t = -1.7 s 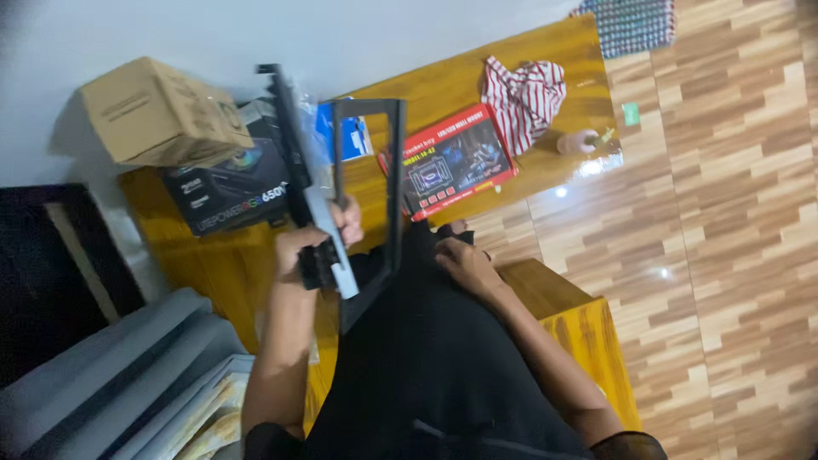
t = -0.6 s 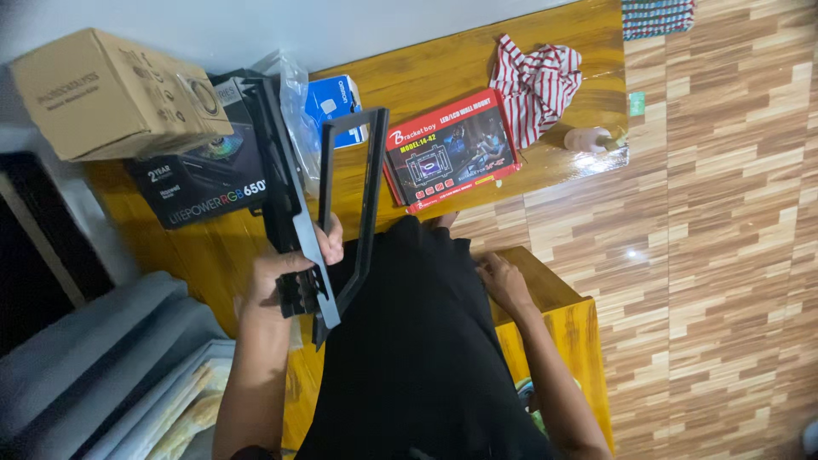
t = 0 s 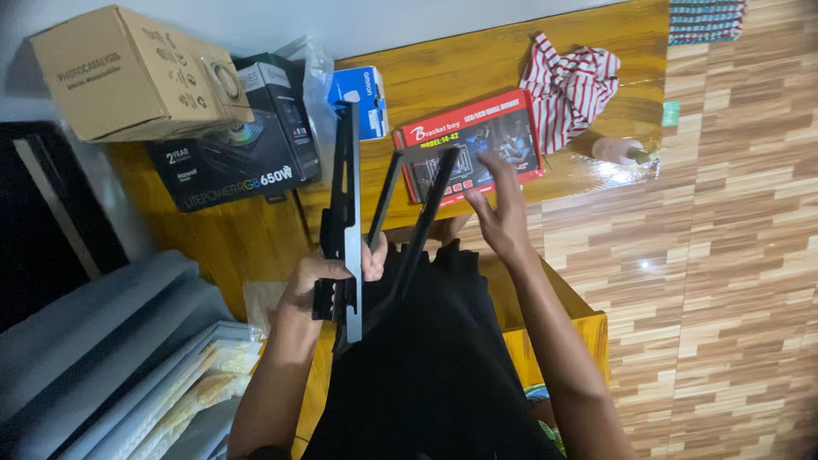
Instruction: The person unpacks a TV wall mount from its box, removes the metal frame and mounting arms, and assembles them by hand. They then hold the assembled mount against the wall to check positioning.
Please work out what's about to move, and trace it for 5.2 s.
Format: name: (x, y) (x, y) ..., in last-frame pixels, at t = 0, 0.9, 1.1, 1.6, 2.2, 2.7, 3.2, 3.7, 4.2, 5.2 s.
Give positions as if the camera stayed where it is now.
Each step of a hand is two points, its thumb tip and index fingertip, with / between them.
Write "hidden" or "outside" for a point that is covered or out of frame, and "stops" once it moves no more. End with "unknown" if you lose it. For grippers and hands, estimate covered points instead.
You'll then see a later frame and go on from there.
black rectangular wall mount frame: (403, 236) (478, 178) (496, 172) (498, 184) (485, 183) (478, 187) (509, 77) outside outside outside
black slotted mounting arm: (335, 224) (245, 195) (283, 179) (379, 141) (347, 133) (351, 145) (249, 30) outside outside outside
black slotted mounting arm: (353, 227) (294, 188) (330, 173) (420, 148) (401, 131) (396, 135) outside hidden outside outside
left hand: (345, 273)/(365, 270) (320, 246)/(317, 196) (355, 230)/(351, 181) (414, 202)/(416, 179) (414, 190)/(413, 179) (405, 188)/(398, 170) (370, 95)/(360, 86) outside outside outside
right hand: (467, 191)/(481, 158) (583, 179)/(575, 194) (613, 175)/(598, 191) (603, 178)/(588, 196) (584, 168)/(571, 169) (585, 168)/(573, 167) (683, 68)/(684, 63) outside outside outside

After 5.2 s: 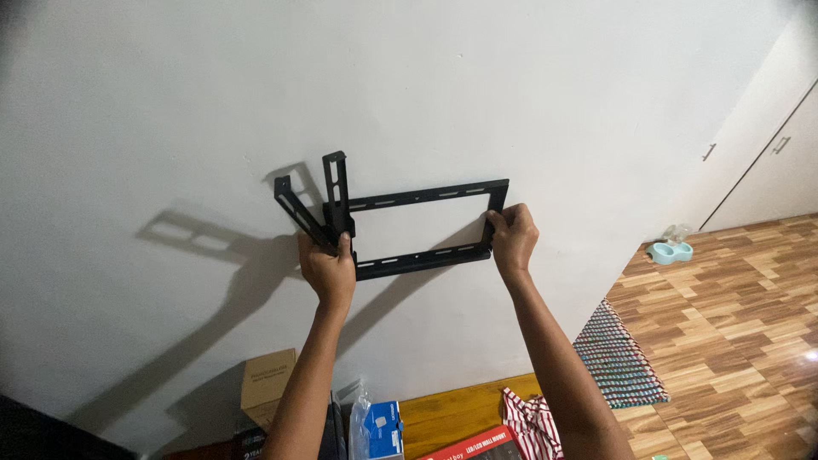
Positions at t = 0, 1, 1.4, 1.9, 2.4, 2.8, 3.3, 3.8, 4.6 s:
black slotted mounting arm: (307, 217) (301, 223) (304, 224) (299, 221) (302, 228) (304, 239) (350, 204) (348, 184) (373, 185)
black slotted mounting arm: (339, 201) (333, 198) (338, 197) (333, 193) (336, 200) (341, 208) (399, 196) (405, 178) (418, 168)
left hand: (349, 235)/(343, 248) (345, 236)/(331, 237) (347, 237)/(337, 242) (345, 235)/(331, 241) (346, 237)/(322, 235) (348, 245)/(322, 240) (401, 233)/(399, 234) (408, 201)/(407, 192) (418, 204)/(414, 202)
right hand: (493, 210)/(500, 221) (494, 209)/(503, 221) (494, 208)/(503, 220) (493, 206)/(501, 222) (492, 207)/(496, 221) (490, 202)/(493, 216) (486, 203)/(490, 217) (492, 205)/(496, 219) (480, 213)/(480, 213)

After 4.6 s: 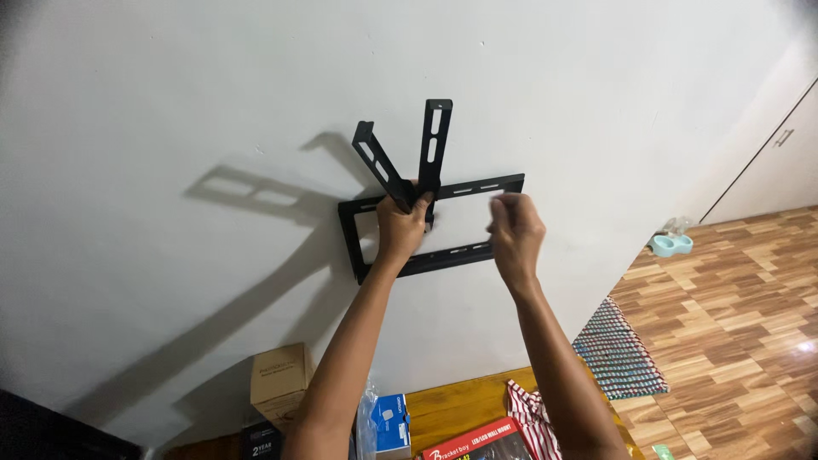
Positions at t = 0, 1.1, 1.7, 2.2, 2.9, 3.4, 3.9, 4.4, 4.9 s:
black rectangular wall mount frame: (435, 227) (424, 255) (424, 254) (430, 252) (430, 253) (415, 235) (413, 237) (434, 254) (431, 262)
black slotted mounting arm: (387, 172) (387, 213) (385, 227) (393, 230) (386, 228) (385, 224) (391, 227) (389, 234) (394, 239)
black slotted mounting arm: (433, 156) (425, 198) (457, 208) (476, 250) (477, 284) (513, 300) (491, 314) (474, 267) (473, 257)
left hand: (432, 192)/(428, 190) (424, 226)/(424, 239) (424, 232)/(427, 224) (421, 234)/(424, 232) (424, 239)/(428, 235) (414, 222)/(417, 223) (414, 220)/(412, 228) (425, 238)/(430, 239) (427, 243)/(431, 241)
right hand: (495, 202)/(493, 203) (421, 225)/(428, 222) (443, 227)/(446, 226) (462, 259)/(465, 259) (471, 294)/(467, 279) (505, 310)/(503, 294) (501, 313)/(490, 310) (489, 263)/(472, 264) (481, 260)/(467, 257)

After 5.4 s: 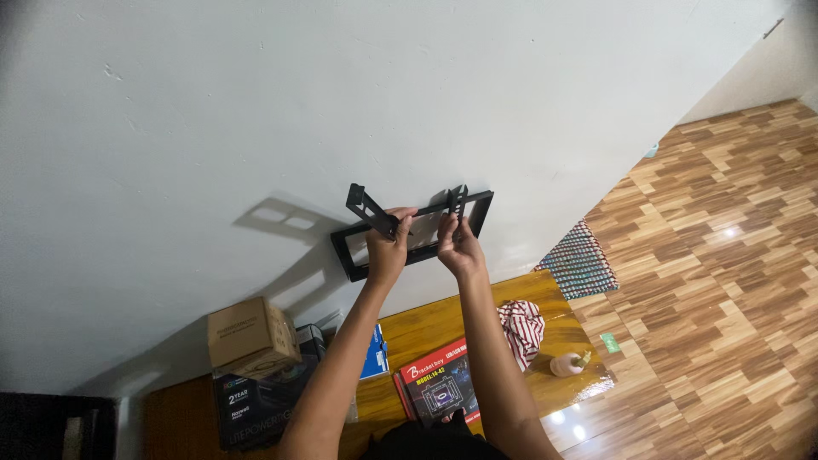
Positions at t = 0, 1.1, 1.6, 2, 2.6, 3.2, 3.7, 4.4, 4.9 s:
black slotted mounting arm: (376, 213) (363, 208) (362, 210) (365, 213) (374, 210) (382, 205) (372, 244) (374, 246) (385, 258)
black slotted mounting arm: (458, 212) (450, 213) (450, 215) (446, 218) (454, 215) (458, 211) (459, 203) (461, 194) (460, 193)
left hand: (410, 216)/(414, 212) (406, 213)/(411, 209) (405, 214)/(409, 210) (406, 216)/(410, 212) (412, 214)/(416, 210) (413, 216)/(416, 211) (402, 239)/(408, 235) (367, 265)/(400, 261) (387, 274)/(395, 251)
right hand: (466, 215)/(450, 215) (440, 242)/(451, 235) (449, 243)/(448, 236) (446, 243)/(445, 238) (430, 233)/(430, 237) (428, 206)/(424, 216) (431, 197)/(428, 210) (431, 191)/(430, 200) (431, 190)/(429, 198)

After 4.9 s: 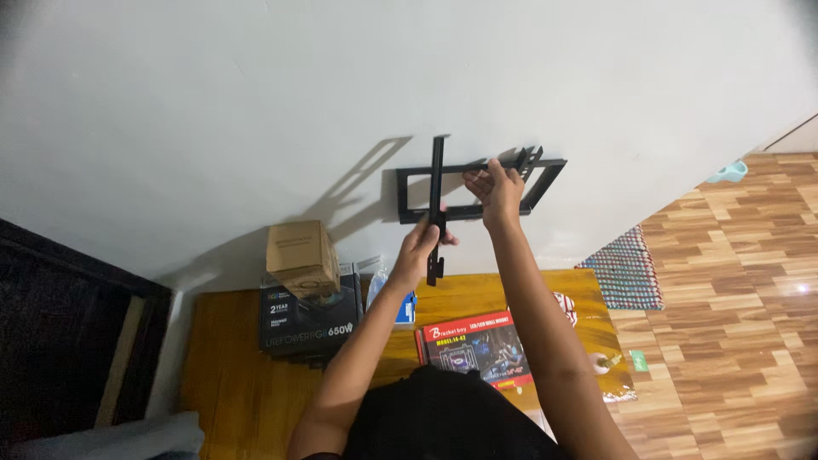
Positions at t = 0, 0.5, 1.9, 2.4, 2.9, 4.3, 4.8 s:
black rectangular wall mount frame: (477, 190) (476, 194) (475, 194) (472, 196) (472, 213) (470, 285) (464, 285)
black slotted mounting arm: (436, 211) (459, 217) (443, 194) (441, 198) (441, 220) (439, 284) (427, 284)
black slotted mounting arm: (524, 169) (523, 172) (522, 178) (517, 181) (521, 204) (524, 286) (509, 286)
left hand: (435, 226)/(446, 208) (448, 224)/(454, 205) (441, 202)/(448, 193) (430, 217)/(436, 210) (427, 224)/(404, 201) (415, 275)/(410, 268) (403, 275)/(397, 267)
right hand: (495, 159)/(491, 166) (493, 162)/(489, 170) (492, 166)/(487, 174) (487, 169)/(487, 179) (489, 199)/(487, 206) (492, 280)/(488, 281) (522, 300)/(527, 297)

